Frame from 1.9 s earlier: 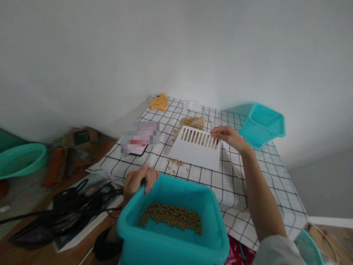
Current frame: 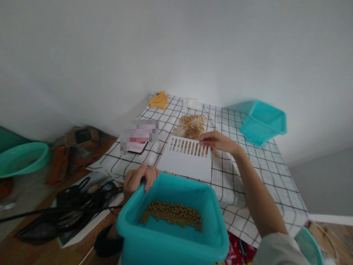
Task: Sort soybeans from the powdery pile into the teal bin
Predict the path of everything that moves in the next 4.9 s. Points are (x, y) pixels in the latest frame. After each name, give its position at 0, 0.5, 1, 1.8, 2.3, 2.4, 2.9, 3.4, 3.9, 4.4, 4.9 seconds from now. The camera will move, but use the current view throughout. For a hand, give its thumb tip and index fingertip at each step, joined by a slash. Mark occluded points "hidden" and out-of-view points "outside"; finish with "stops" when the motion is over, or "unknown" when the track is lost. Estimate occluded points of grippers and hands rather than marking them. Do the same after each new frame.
white slotted plastic scraper: (186, 158) (190, 157) (187, 158) (188, 147) (185, 158) (187, 157) (190, 150) (191, 147) (189, 150) (187, 158) (192, 145)
right hand: (199, 144)/(198, 148) (202, 144)/(202, 148) (200, 145)/(200, 148) (204, 137)/(205, 139) (198, 145)/(197, 149) (200, 144)/(200, 147) (204, 138)/(205, 141) (205, 136)/(206, 139) (202, 139)/(203, 143) (202, 146)/(202, 148) (205, 135)/(206, 138)

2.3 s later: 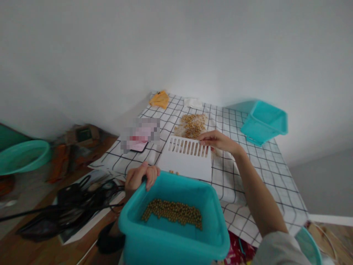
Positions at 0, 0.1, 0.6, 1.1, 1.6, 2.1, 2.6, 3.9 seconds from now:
white slotted plastic scraper: (186, 158) (188, 156) (191, 149) (192, 146) (190, 149) (188, 157) (193, 144) (196, 139)
right hand: (199, 144)/(198, 148) (201, 143)/(201, 147) (206, 137)/(206, 140) (206, 135)/(207, 138) (203, 139)/(204, 142) (203, 145)/(203, 148) (207, 135)/(207, 138) (211, 129)/(210, 132)

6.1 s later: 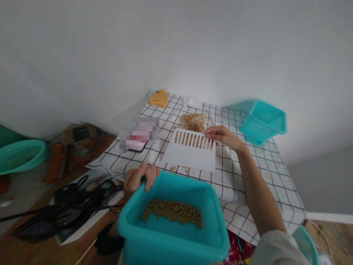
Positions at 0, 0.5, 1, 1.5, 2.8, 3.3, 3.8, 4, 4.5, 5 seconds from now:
white slotted plastic scraper: (191, 149) (191, 149) (190, 152) (188, 158) (197, 139) (215, 125) (218, 125) (217, 126) (212, 127) (208, 129)
right hand: (205, 137)/(204, 140) (205, 137)/(204, 140) (204, 139)/(202, 142) (203, 147)/(204, 149) (212, 130)/(213, 134) (232, 114)/(230, 120) (237, 112)/(234, 119) (234, 113)/(232, 120) (229, 114)/(227, 121) (226, 115)/(223, 121)

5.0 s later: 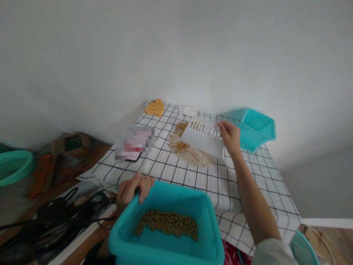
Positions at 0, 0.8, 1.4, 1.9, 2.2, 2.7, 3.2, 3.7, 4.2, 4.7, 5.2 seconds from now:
white slotted plastic scraper: (203, 137) (198, 136) (195, 138) (173, 153) (170, 157) (198, 135) (187, 148) (176, 159) (197, 138) (213, 123) (212, 128)
teal bin with soybeans: (167, 227) (166, 228) (158, 227) (143, 232) (134, 234) (164, 228) (173, 226) stops
left hand: (141, 172)/(142, 202) (142, 172)/(140, 202) (132, 172)/(130, 200) unknown
right hand: (219, 124)/(217, 129) (215, 125)/(211, 128) (211, 128)/(208, 131) (190, 140)/(187, 145) (190, 140)/(189, 146) (216, 124)/(215, 131) (200, 138)/(201, 139) (191, 145)/(193, 147) (210, 131)/(214, 133) (228, 121)/(229, 124) (223, 124)/(223, 125)

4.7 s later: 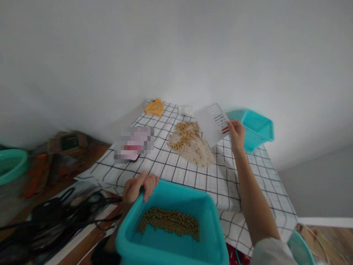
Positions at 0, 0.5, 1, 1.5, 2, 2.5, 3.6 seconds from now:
white slotted plastic scraper: (213, 124) (212, 128) (211, 129) (213, 130) (215, 127) (216, 127) (209, 132)
teal bin with soybeans: (171, 227) (171, 226) (171, 225) (171, 225) (170, 225) (170, 224) (170, 214)
right hand: (228, 122)/(228, 125) (223, 124)/(222, 126) (219, 128)/(219, 126) (221, 127)/(222, 128) (225, 125)/(226, 125) (226, 125)/(227, 125) (218, 128)/(218, 129)

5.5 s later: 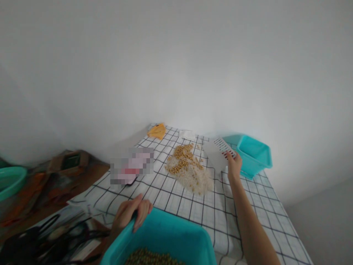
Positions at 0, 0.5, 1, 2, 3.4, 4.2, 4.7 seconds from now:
white slotted plastic scraper: (218, 154) (211, 157) (208, 158) (205, 155) (203, 158) (198, 160) (197, 161)
right hand: (228, 153)/(227, 152) (222, 153)/(222, 155) (218, 153)/(218, 154) (217, 151)/(218, 151) (213, 151)/(214, 152) (208, 154)/(208, 155) (207, 154)/(209, 156)

